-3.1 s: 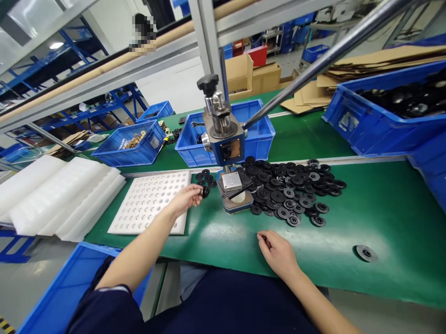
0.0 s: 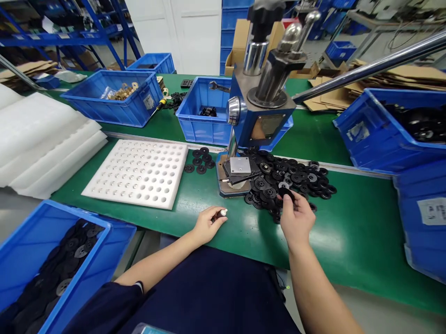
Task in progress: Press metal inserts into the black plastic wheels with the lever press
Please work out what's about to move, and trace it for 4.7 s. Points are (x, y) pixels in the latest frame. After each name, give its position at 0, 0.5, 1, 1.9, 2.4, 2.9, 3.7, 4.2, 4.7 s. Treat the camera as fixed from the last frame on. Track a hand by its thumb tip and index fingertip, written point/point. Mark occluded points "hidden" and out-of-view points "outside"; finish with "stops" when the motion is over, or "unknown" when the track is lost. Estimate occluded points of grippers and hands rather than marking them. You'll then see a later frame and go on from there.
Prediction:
metal insert with white end: (221, 213) (226, 219) (220, 218) (217, 210) (222, 215) (222, 222) stops
flat dark plastic disc: (286, 194) (237, 215) (228, 215) (219, 209) (223, 214) (226, 219) (225, 221) (227, 220) (234, 221)
black plastic wheel: hidden hidden hidden (250, 222) (244, 223) (227, 222) (225, 224) (225, 224) (232, 221)
left hand: (225, 216)/(226, 212) (229, 224)/(229, 218) (225, 220)/(227, 219) (222, 214)/(220, 217) (226, 218)/(226, 219) (225, 222)/(229, 221) (224, 225)/(228, 222) (222, 224)/(229, 222) (223, 225)/(223, 222)
right hand: (283, 196)/(282, 189) (236, 219)/(230, 209) (230, 231)/(226, 210) (249, 224)/(255, 215) (240, 223)/(244, 216) (224, 227)/(225, 215) (223, 228)/(224, 217) (223, 228)/(224, 216) (231, 225)/(231, 214)

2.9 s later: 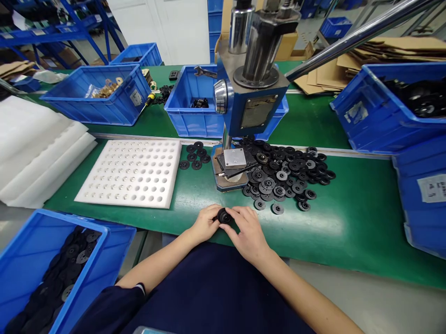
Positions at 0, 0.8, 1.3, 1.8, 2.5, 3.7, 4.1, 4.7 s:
steel press lever with red knob: (373, 29) (373, 29) (373, 29) (373, 29) (373, 29) hidden (356, 167) (317, 170)
flat dark plastic disc: (222, 215) (221, 217) (221, 217) (226, 215) (233, 155) (231, 151) stops
black plastic wheel: (225, 217) (223, 218) (223, 218) (230, 215) (233, 157) (232, 154) stops
left hand: (224, 217)/(228, 215) (223, 219)/(227, 216) (221, 218)/(228, 216) (222, 219)/(222, 217) (238, 149)/(234, 145) (242, 152)/(240, 148) stops
right hand: (222, 222)/(223, 209) (222, 223)/(222, 212) (222, 223)/(222, 211) (229, 220)/(229, 209) (240, 216)/(237, 212) unknown

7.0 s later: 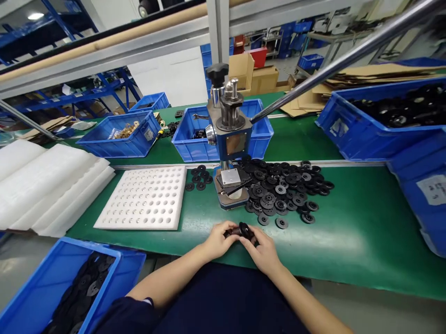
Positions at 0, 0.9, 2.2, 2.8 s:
left hand: (239, 236)/(239, 230) (237, 235)/(242, 232) (243, 242)/(240, 242) (241, 240)/(239, 245)
right hand: (242, 239)/(241, 228) (252, 234)/(248, 228) (240, 239)/(241, 232) (245, 233)/(245, 233)

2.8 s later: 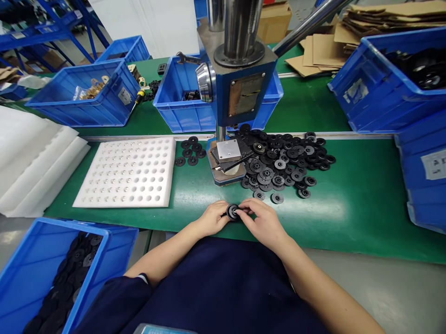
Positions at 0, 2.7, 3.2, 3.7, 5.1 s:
steel press lever with red knob: (328, 9) hidden outside stops
metal insert with white end: (232, 212) (224, 138) (183, 126) hidden hidden
flat dark plastic disc: (232, 212) (225, 141) (185, 127) hidden hidden
black plastic wheel: (234, 212) (226, 143) (187, 129) hidden hidden
left hand: (234, 215)/(232, 219) (234, 142)/(222, 145) (188, 117)/(178, 128) (165, 104)/(162, 106) unknown

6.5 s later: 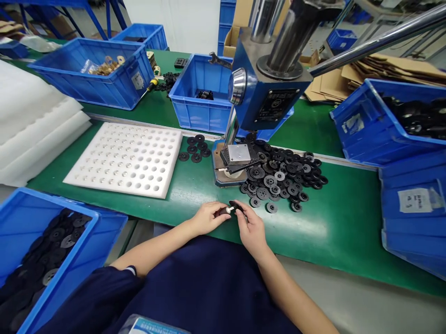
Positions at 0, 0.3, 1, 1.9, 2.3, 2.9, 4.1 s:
metal insert with white end: (227, 211) (225, 209) (224, 201) (221, 202) (221, 203) (219, 210) (224, 210)
flat dark plastic disc: (236, 206) (232, 206) (224, 201) (222, 201) (222, 203) (222, 209) (229, 209)
black plastic wheel: (255, 201) (255, 201) hidden (241, 212) (240, 213) (226, 210) (234, 209)
left hand: (230, 216)/(228, 211) (228, 213)/(227, 211) (226, 207)/(221, 210) (225, 206)/(221, 208) (226, 208)/(221, 209) (224, 212)/(228, 208) (227, 215)/(225, 213)
right hand: (237, 211)/(231, 201) (234, 217)/(229, 200) (245, 211)/(244, 199) (235, 215)/(240, 203) (236, 215)/(239, 204) (222, 215)/(225, 202) (231, 214)/(231, 203)

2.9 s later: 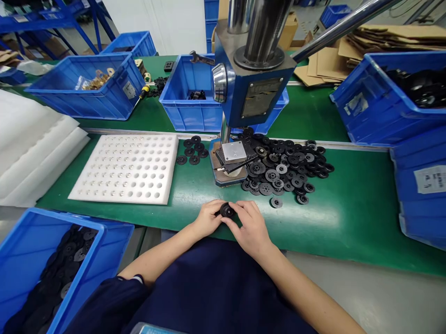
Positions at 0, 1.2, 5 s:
steel press lever with red knob: (362, 16) (362, 16) (339, 162)
flat dark plastic disc: (225, 210) (232, 210) (236, 143)
black plastic wheel: (229, 212) (237, 210) (237, 146)
left hand: (228, 212)/(231, 208) (231, 216)/(229, 213) (245, 146)/(245, 140)
right hand: (225, 216)/(227, 203) (234, 215)/(234, 203) (418, 209)/(388, 181)

